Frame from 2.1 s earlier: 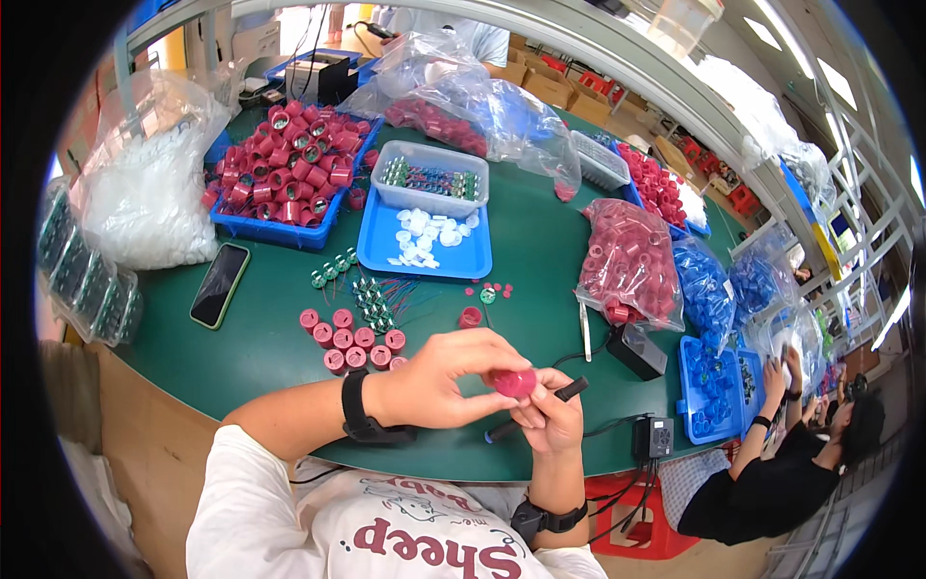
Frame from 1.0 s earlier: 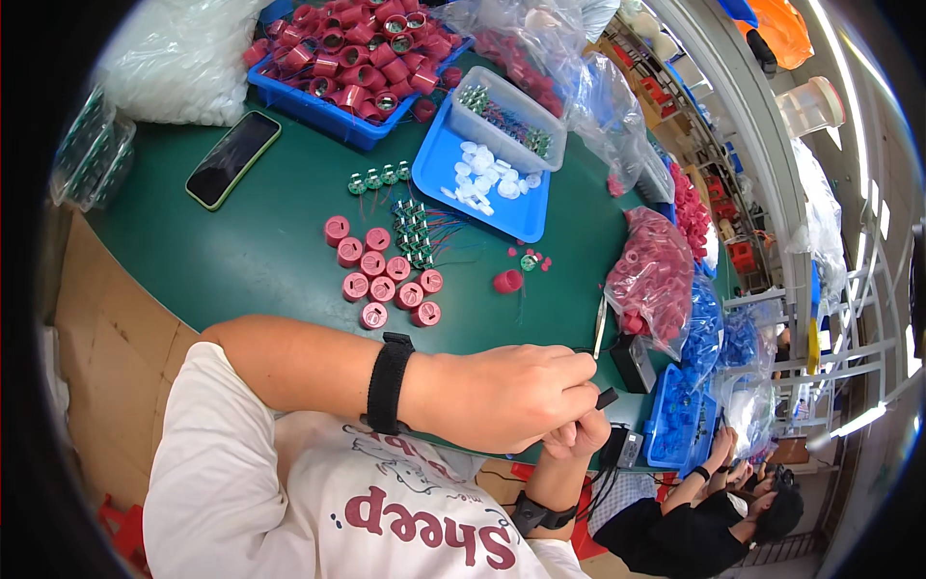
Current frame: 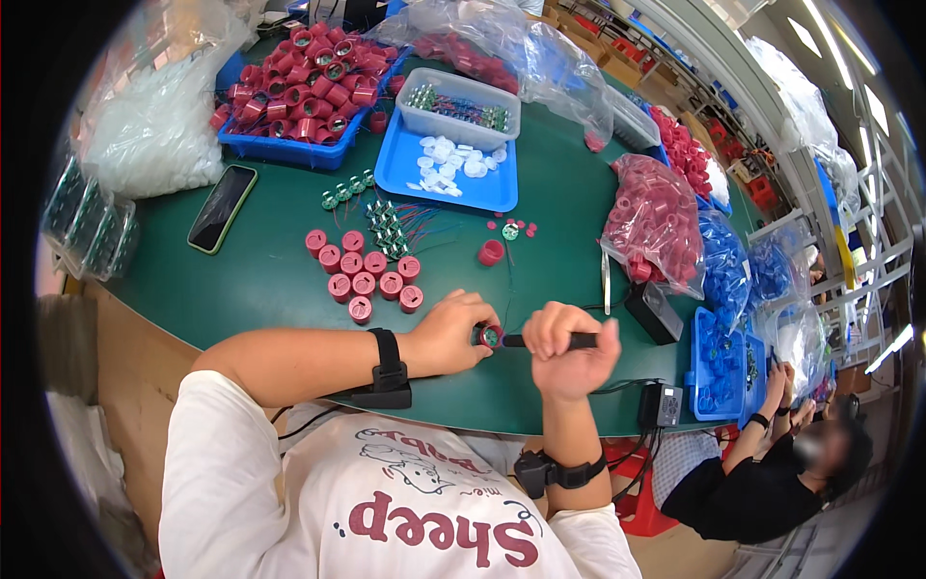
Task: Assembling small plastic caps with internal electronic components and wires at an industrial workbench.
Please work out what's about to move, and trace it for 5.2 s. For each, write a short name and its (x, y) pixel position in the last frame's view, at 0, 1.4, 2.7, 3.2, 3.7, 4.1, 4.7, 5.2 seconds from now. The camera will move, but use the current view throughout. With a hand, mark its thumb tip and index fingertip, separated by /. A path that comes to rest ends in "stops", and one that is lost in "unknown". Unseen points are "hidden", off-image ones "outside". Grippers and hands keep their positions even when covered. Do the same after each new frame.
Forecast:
black pen-shaped tool: (550, 340) (523, 323) (520, 235) (580, 289) (561, 321) (569, 338) (557, 336) (562, 332)
pink plastic cap: (488, 337) (486, 332) (306, 33) stops
round green circuit board with wires: (511, 230) (511, 230) (510, 234) (547, 259) (550, 280) (552, 301) (546, 301) (531, 296)
white plastic disc: hidden hidden hidden hidden (510, 222) (522, 276) (521, 285) (522, 289)
left hand: (486, 351)/(491, 330) (492, 347)/(493, 323) (305, 42)/(297, 27) (419, 165)/(413, 158) (501, 220)/(509, 220) (517, 274)/(527, 264) (515, 288)/(528, 272) (516, 297)/(523, 284)
right hand: (623, 318)/(566, 350) (571, 292)/(538, 331) (514, 235)/(519, 228) (550, 265)/(551, 260) (557, 285)/(555, 284) (560, 301)/(554, 299) (555, 303)/(553, 305) (537, 302)/(541, 311)

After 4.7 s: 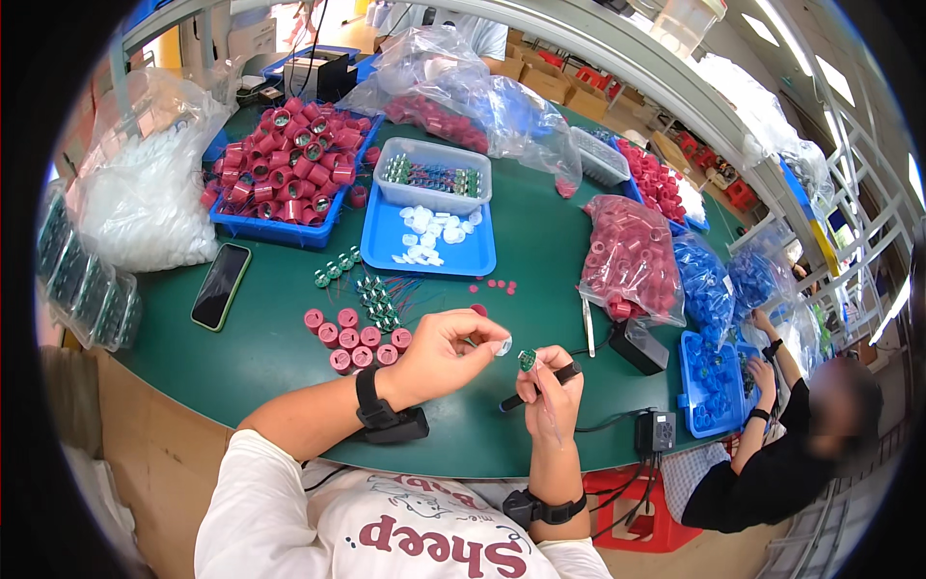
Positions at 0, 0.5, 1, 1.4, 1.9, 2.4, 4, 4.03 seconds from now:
black pen-shaped tool: (541, 386) (546, 383) (538, 388) (536, 393) (530, 411) (568, 403) (536, 390) (536, 391)
pink plastic cap: (477, 311) (477, 311) (477, 311) (477, 311) (477, 311) (477, 311) (508, 343) (507, 344)
round green circuit board with wires: (527, 359) (511, 355) (515, 355) (519, 359) (521, 389) (583, 372) (527, 354) (527, 355)
white plastic disc: (502, 346) (504, 349) (514, 351) (518, 356) (517, 387) (578, 367) (520, 354) (521, 355)
left hand: (497, 350)/(508, 334) (499, 357)/(504, 344) (507, 367)/(521, 349) (507, 373)/(523, 362) (512, 397)/(531, 371) (422, 317)/(424, 299) (499, 360)/(515, 326) (498, 363)/(514, 329)
right hand: (535, 358)/(534, 360) (520, 358)/(524, 366) (522, 359)/(531, 365) (540, 369)/(529, 356) (537, 386)/(530, 387) (589, 380)/(580, 373) (535, 361)/(528, 357) (535, 361)/(528, 357)

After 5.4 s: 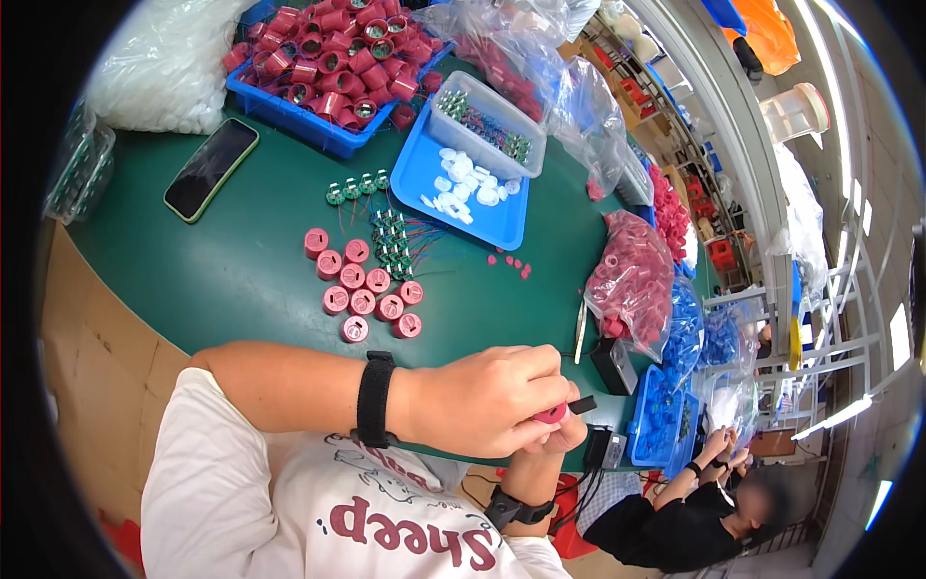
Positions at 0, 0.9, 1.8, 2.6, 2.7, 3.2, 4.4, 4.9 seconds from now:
black pen-shaped tool: (567, 411) (537, 388) (560, 381) (561, 324) (542, 300) (477, 269) (529, 341) (528, 331)
pink plastic cap: (550, 413) (473, 370) (483, 365) (318, 5) hidden hidden hidden hidden
left hand: (547, 424)/(560, 406) (465, 379)/(472, 360) (479, 370)/(482, 353) (312, 16)/outside (315, 21)/outside (365, 240)/(386, 211) (489, 304)/(493, 291) (490, 314)/(492, 301)
right hand: (560, 411)/(550, 409) (592, 375)/(544, 398) (629, 384)/(581, 400) (542, 311)/(541, 305) (527, 290)/(533, 278) (460, 269)/(467, 261) (510, 309)/(511, 308) (502, 310)/(501, 323)

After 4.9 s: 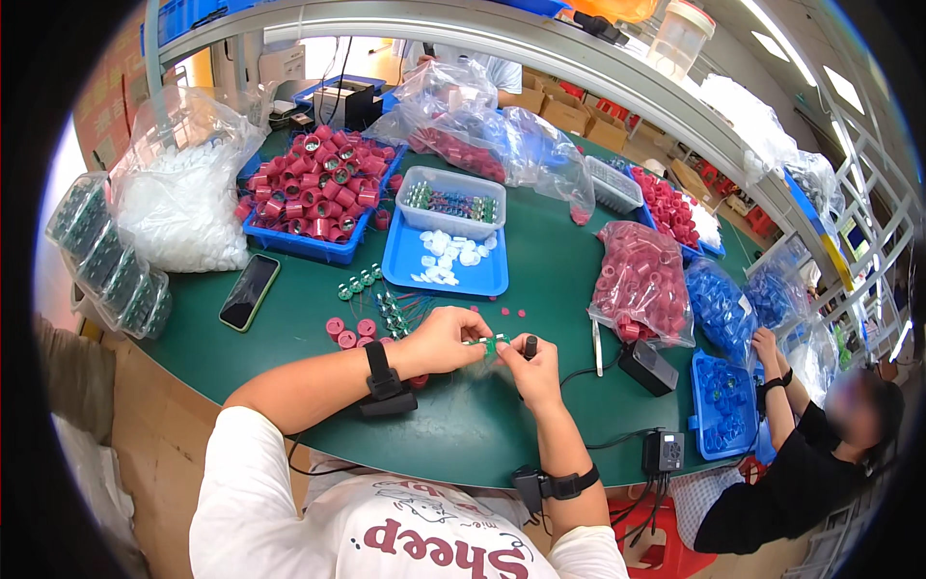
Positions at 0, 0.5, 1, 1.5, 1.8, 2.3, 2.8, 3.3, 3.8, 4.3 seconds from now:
black pen-shaped tool: (528, 356) (520, 349) (514, 342) (514, 338) (507, 337) (547, 348) (554, 357) (555, 358) (554, 359) (563, 363)
round green circuit board with wires: (472, 342) (472, 335) (474, 329) (470, 322) (479, 323) (495, 325) (524, 329) (534, 329) (534, 330) (544, 333)
round green circuit board with wires: (501, 339) (487, 323) stops
round green circuit board with wires: (480, 342) (478, 338) (484, 330) (481, 324) (490, 324) (502, 332) (514, 340) stops
left hand: (485, 349)/(486, 339) (480, 344)/(488, 332) (483, 337)/(477, 326) (472, 335)/(479, 322) (480, 331)/(476, 323) (491, 314)/(503, 321) (482, 320)/(495, 315) outside outside (416, 257)/(445, 247)
right hand: (498, 344)/(502, 356) (491, 343)/(493, 344) (494, 335)/(499, 342) (485, 333)/(488, 341) (495, 331)/(501, 340) (517, 333)/(520, 329) (529, 332)/(529, 331) (540, 333)/(538, 333) (539, 333)/(537, 333) (550, 339)/(548, 340)

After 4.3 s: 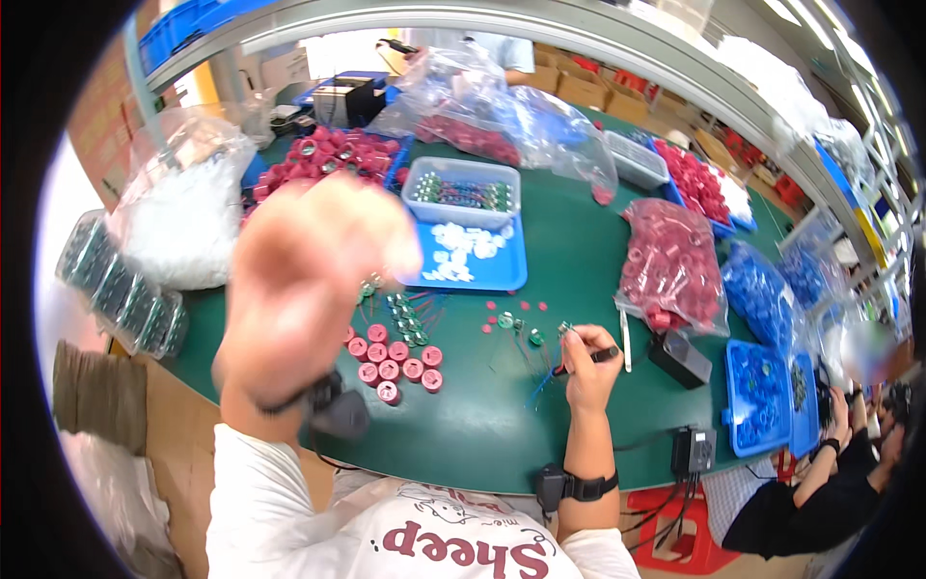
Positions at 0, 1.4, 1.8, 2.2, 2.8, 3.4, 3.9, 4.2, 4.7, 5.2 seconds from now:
black pen-shaped tool: (586, 360) (561, 373) (552, 384) (569, 391) (563, 393) (547, 406) (540, 412) (548, 419) (562, 408) (546, 417)
pink plastic cap: (349, 334) (349, 334) (349, 334) (349, 334) (349, 334) (349, 334) (349, 334) (349, 334) (345, 334) (492, 380)
white plastic disc: hidden (511, 340) (514, 350) (526, 356) (529, 358) (531, 378) (530, 388) (538, 389) (559, 375) (520, 382)
round green circuit board with wires: (564, 329) (521, 349) (519, 356) (531, 361) (534, 363) (534, 378) (534, 392) (542, 393) (560, 378) (527, 385)
left hand: (353, 294)/(392, 275) (512, 347)/(519, 335) (508, 361)/(524, 345) (515, 362)/(529, 348) (520, 370)/(534, 358) (511, 387)/(532, 374) (516, 399)/(526, 379) (522, 404)/(531, 382) (342, 343)/(353, 321) (479, 394)/(498, 369)
right hand: (571, 335)/(569, 336) (529, 350)/(532, 357) (527, 357)/(533, 364) (537, 364)/(541, 370) (536, 366)/(542, 371) (553, 376)/(539, 371) (548, 390)/(539, 384) (555, 398)/(548, 389) (578, 384)/(572, 378) (540, 390)/(533, 386)

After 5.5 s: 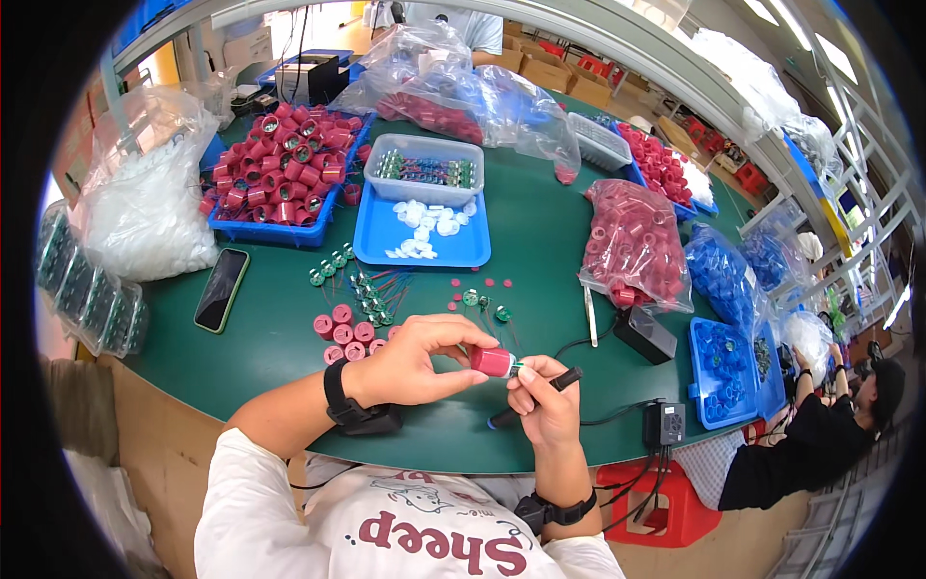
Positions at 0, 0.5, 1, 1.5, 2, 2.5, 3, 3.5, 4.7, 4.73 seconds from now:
black pen-shaped tool: (534, 398) (552, 397) (572, 385) (563, 404) (522, 380) (499, 371) (535, 368) (562, 365) (526, 312) (529, 311)
pink plastic cap: (491, 362) (527, 381) (527, 382) (526, 383) (479, 382) (475, 383) (479, 376) (404, 318) hidden hidden
round green circuit board with wires: (517, 368) hidden hidden hidden (484, 381) hidden hidden hidden hidden hidden
left hand: (478, 377)/(497, 345) (528, 397)/(550, 363) (530, 396)/(546, 375) (520, 398)/(536, 369) (481, 394)/(484, 374) (483, 398)/(480, 381) (484, 387)/(478, 365) (395, 287)/(404, 302) (364, 232)/(368, 218) (372, 237)/(377, 224)
right hand: (526, 371)/(518, 367) (553, 378)/(540, 368) (573, 382)/(558, 374) (548, 382)/(532, 383) (565, 348)/(533, 385) (520, 344)/(508, 379) (604, 345)/(564, 377) (635, 337)/(592, 369) (514, 311)/(516, 302) (517, 309)/(517, 300)

